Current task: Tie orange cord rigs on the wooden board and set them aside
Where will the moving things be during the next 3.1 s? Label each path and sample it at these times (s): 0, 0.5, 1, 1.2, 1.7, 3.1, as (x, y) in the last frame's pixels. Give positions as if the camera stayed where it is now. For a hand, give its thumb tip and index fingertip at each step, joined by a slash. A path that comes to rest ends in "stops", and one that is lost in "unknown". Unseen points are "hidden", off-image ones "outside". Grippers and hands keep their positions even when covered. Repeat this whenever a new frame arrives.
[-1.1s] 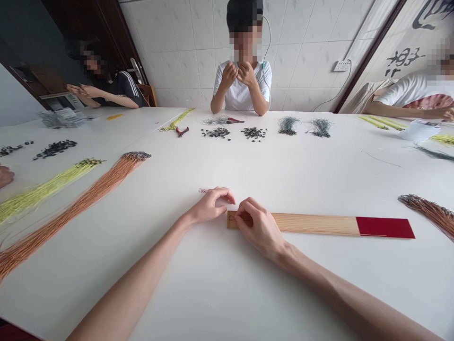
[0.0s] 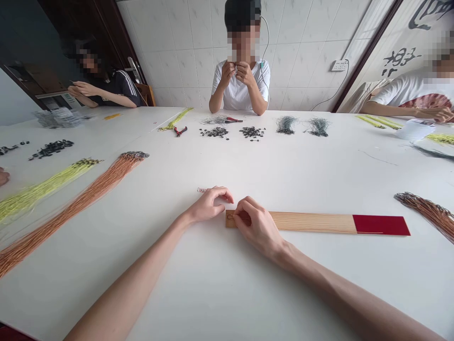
left hand: (220, 209)/(233, 207) (220, 209)/(233, 206) (219, 209)/(233, 207) (219, 209)/(233, 207) (229, 221)/(237, 212) (236, 207)/(236, 208)

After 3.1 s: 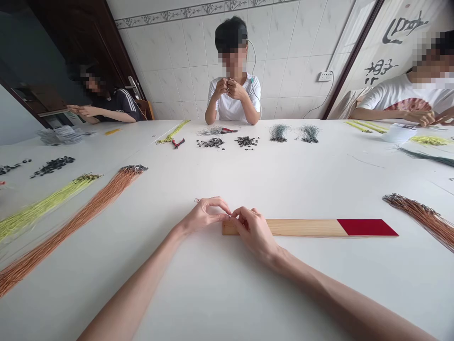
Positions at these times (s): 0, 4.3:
orange cord with metal clasp: (301, 238) (142, 228)
left hand: (231, 216)/(232, 217) (135, 240)/(145, 227)

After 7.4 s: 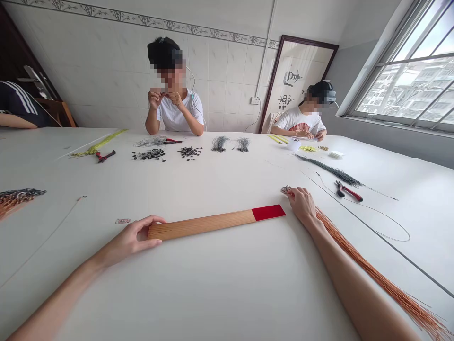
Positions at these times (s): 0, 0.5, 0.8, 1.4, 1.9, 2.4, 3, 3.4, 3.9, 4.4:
wooden board with red end: (219, 222) (215, 224) stops
orange cord with metal clasp: hidden (319, 232) (242, 240) (222, 233) stops
left hand: (162, 238)/(166, 226) (162, 238)/(167, 226) (160, 242)/(166, 229) (160, 240)/(158, 239) (153, 238)/(169, 229) (154, 238)/(170, 225) stops
right hand: (290, 194)/(287, 197) (270, 182)/(266, 182) (178, 222)/(172, 229) (165, 233)/(154, 242) (162, 230)/(159, 239) (162, 230)/(156, 234) (165, 229)/(159, 235) stops

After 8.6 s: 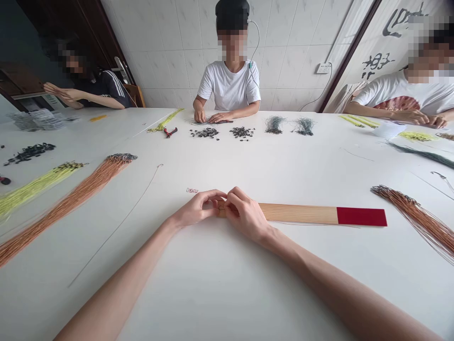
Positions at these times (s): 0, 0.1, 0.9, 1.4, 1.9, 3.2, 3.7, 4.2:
left hand: (223, 209)/(231, 200) (222, 210)/(231, 200) (221, 210)/(232, 200) (220, 210)/(232, 201) (212, 205)/(226, 198) (213, 204)/(225, 199) (219, 206)/(227, 201) (221, 205)/(229, 201)

